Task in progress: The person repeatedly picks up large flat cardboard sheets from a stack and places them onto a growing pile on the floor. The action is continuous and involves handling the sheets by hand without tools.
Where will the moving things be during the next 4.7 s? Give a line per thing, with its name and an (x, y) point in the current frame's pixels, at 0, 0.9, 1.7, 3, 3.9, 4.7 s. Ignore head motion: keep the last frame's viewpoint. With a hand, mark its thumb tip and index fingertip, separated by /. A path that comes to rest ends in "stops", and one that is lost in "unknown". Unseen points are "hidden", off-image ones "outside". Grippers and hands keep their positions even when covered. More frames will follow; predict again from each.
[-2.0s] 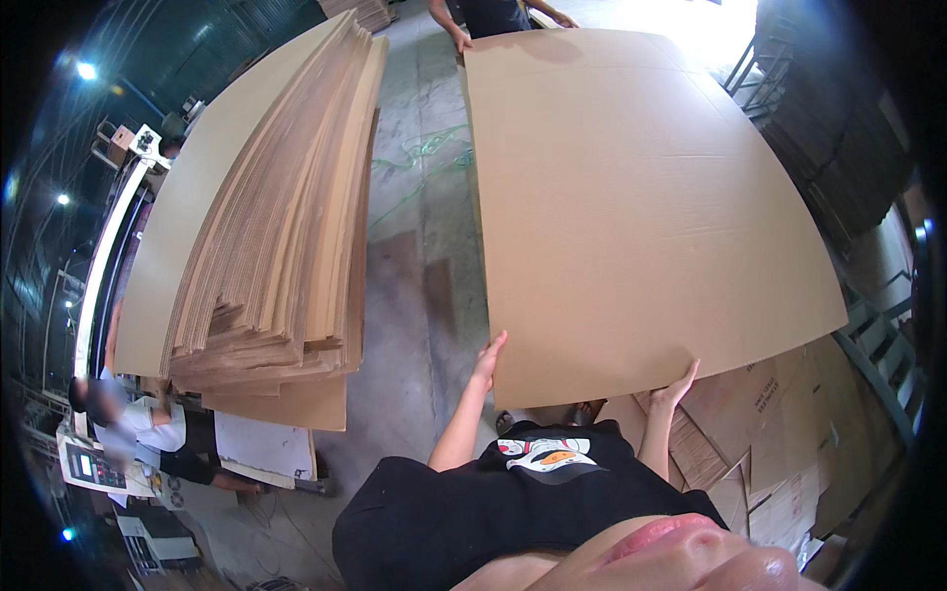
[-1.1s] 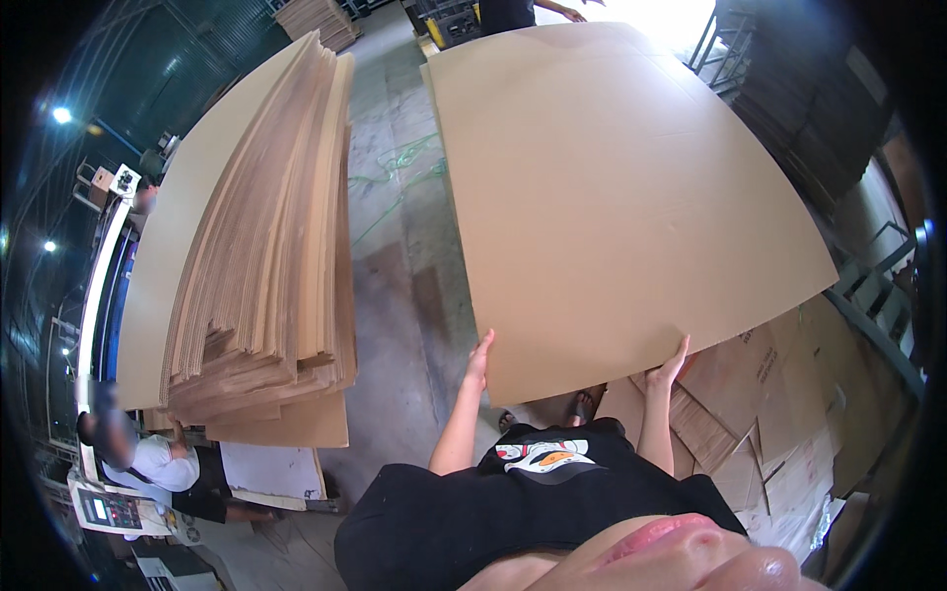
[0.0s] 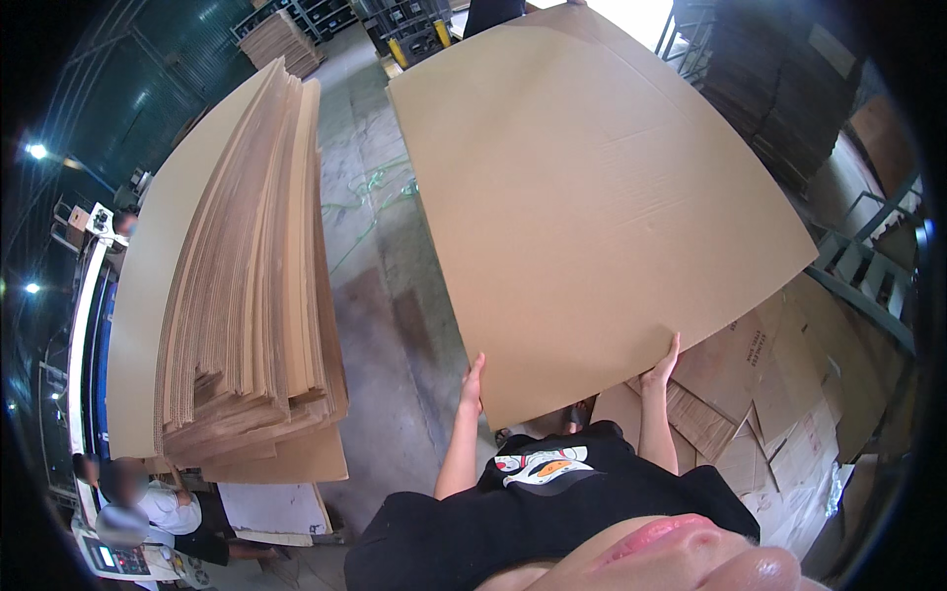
bundle of large brown cardboard sheets: (583, 199) (578, 201) (571, 202) (630, 183) (622, 225) (598, 187)
left hand: (481, 354)/(488, 353) (476, 360)/(487, 357) (476, 358)/(489, 356) (506, 352)/(469, 336) (553, 313)/(558, 319) (514, 379)/(522, 387)
right hand: (679, 335)/(660, 326) (678, 338)/(660, 328) (677, 333)/(658, 324) (750, 310)/(742, 309) (728, 465)/(708, 461) (729, 398)/(708, 401)

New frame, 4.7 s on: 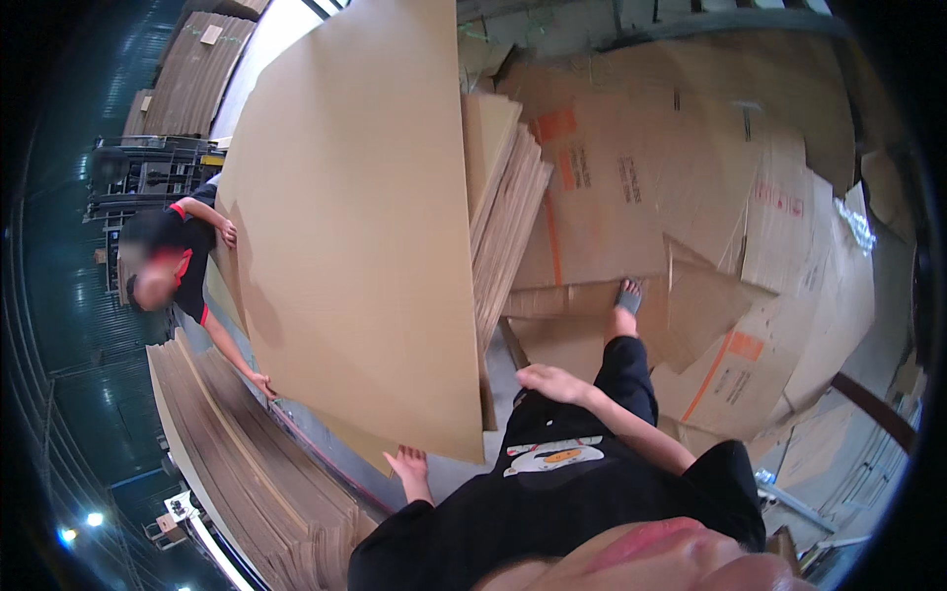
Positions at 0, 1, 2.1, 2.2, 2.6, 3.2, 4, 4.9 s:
bundle of large brown cardboard sheets: (355, 222) (321, 124) (330, 97) (323, 96) (313, 111) (258, 234) (163, 392) (236, 557)
left hand: (380, 453)/(402, 441) (492, 101)/(517, 105) (403, 135)/(410, 133) (406, 166)/(414, 162) (422, 235)/(427, 225) (365, 355)/(372, 324) (294, 442)/(284, 425) (281, 511)/(269, 500)
right hand: (521, 378)/(525, 370) (632, 62)/(643, 87) outside/(466, 10) outside/(451, 20) (410, 30)/(413, 39) (370, 115)/(381, 115) (182, 447)/(170, 412) (275, 577)/(263, 567)

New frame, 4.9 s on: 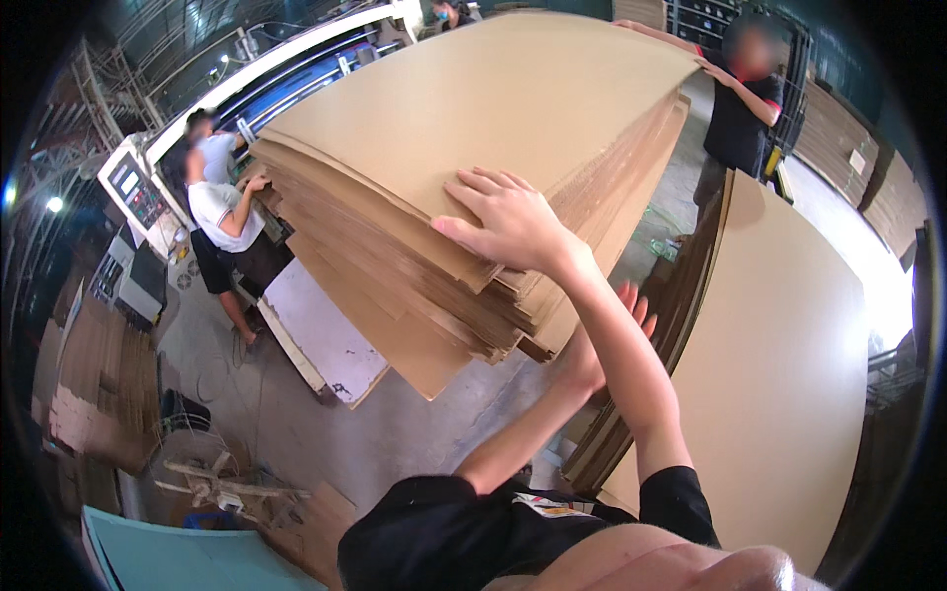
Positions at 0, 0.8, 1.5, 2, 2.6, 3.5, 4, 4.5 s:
bundle of large brown cardboard sheets: (481, 103) (718, 117) stops
bundle of large brown cardboard sheets: (769, 362) (769, 362) (787, 487) (781, 466) (750, 410) (810, 476) (794, 443) (832, 475)
left hand: (597, 300)/(626, 288) (620, 482)/(608, 469) (614, 468)/(606, 448) (616, 476)/(604, 454) (619, 490)/(613, 466) (588, 474)/(576, 465) (561, 474)/(540, 480) (627, 502)/(625, 502)
right hand: (454, 228)/(468, 187) outside outside outside (645, 577)/(644, 579) outside outside outside

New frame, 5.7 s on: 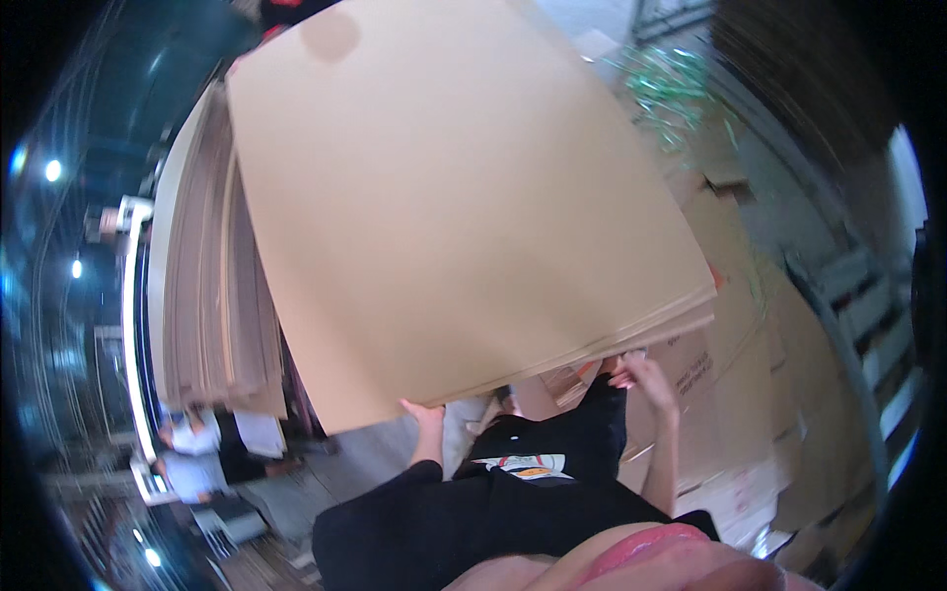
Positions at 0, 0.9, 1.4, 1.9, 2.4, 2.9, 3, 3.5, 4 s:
bundle of large brown cardboard sheets: (451, 199) (267, 309) (180, 327) (168, 331) (154, 343) stops
left hand: (393, 399)/(410, 381) (324, 438)/(323, 411) (175, 389)/(166, 383) (125, 396)/(121, 395) (159, 398)/(152, 392) (175, 403)/(167, 396) (199, 405)/(192, 399) (345, 370)/(362, 367) (380, 362)/(381, 349)
right hand: (628, 356)/(614, 372) (424, 370)/(435, 352) (418, 311)/(421, 300) (253, 323)/(254, 298) (161, 338)/(158, 316) (271, 378)/(280, 380) (337, 381)/(349, 392) (416, 381)/(432, 384) (435, 414)/(446, 420)

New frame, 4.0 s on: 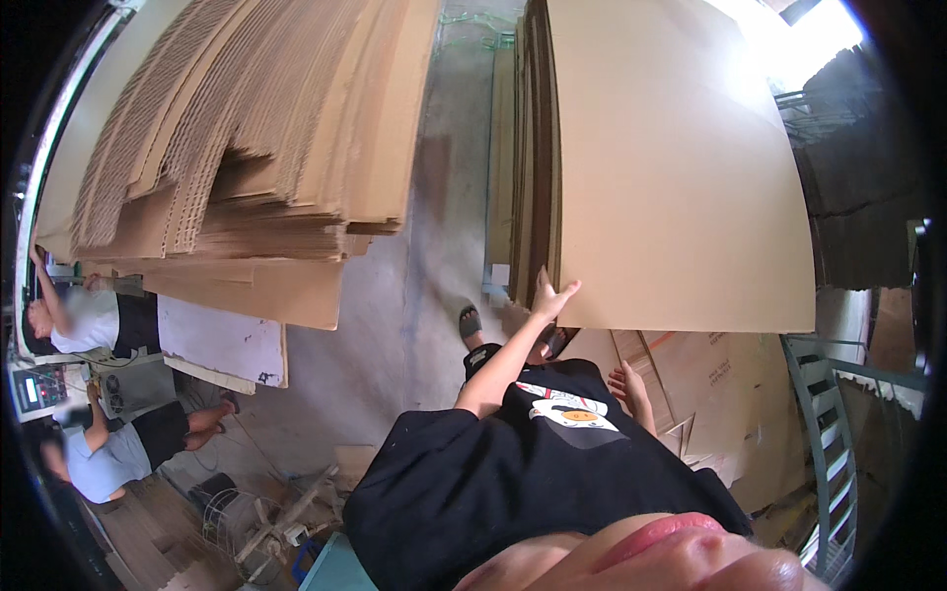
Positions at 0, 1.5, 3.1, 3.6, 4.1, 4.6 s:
bundle of large brown cardboard sheets: (681, 163) (692, 160) (488, 36) outside (183, 39) (160, 22)
left hand: (577, 284)/(543, 265) (556, 282)/(544, 272) (673, 259)/(500, 191) unknown
right hand: (624, 361)/(614, 369) (652, 370)/(642, 367) (730, 361)/(689, 349) (615, 220)/(591, 181) (127, 156)/(160, 64) (541, 298)/(532, 303)

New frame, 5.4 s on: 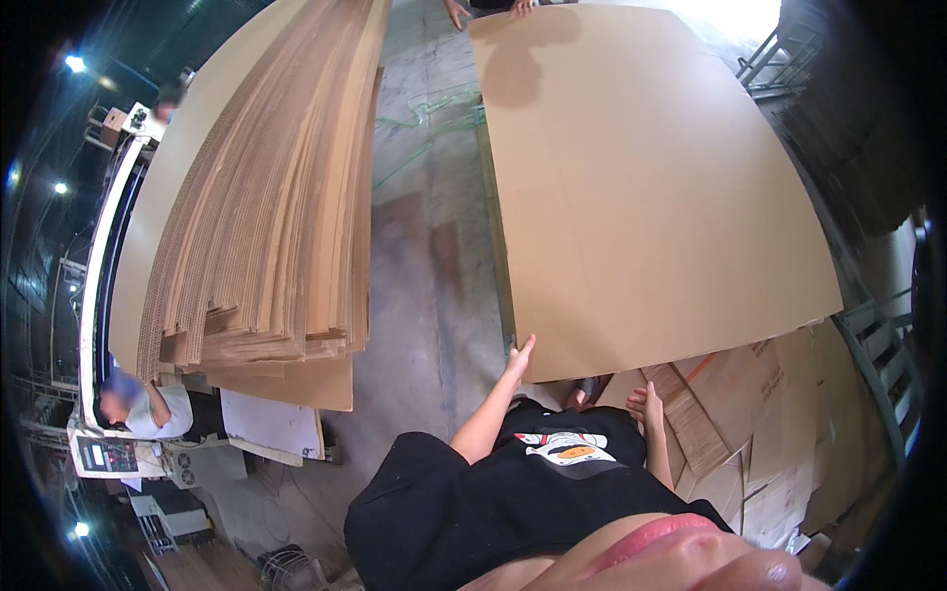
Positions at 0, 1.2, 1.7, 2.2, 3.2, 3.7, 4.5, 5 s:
bundle of large brown cardboard sheets: (644, 185) (644, 185) (644, 185) (644, 185) (644, 185) (678, 146) (665, 128) (630, 137)
left hand: (533, 336)/(527, 340) (525, 320)/(509, 316) (546, 351)/(516, 331) (559, 325)/(544, 323) (577, 348)/(559, 331) (570, 336)/(538, 326) (685, 236)/(686, 245) (640, 260)/(631, 268)
right hand: (651, 381)/(634, 389) (671, 429)/(659, 430) (718, 430)/(707, 432) (703, 306)/(684, 321) (624, 287)/(613, 298) (806, 238)/(814, 247) (749, 252)/(754, 242) (782, 219)/(762, 221)

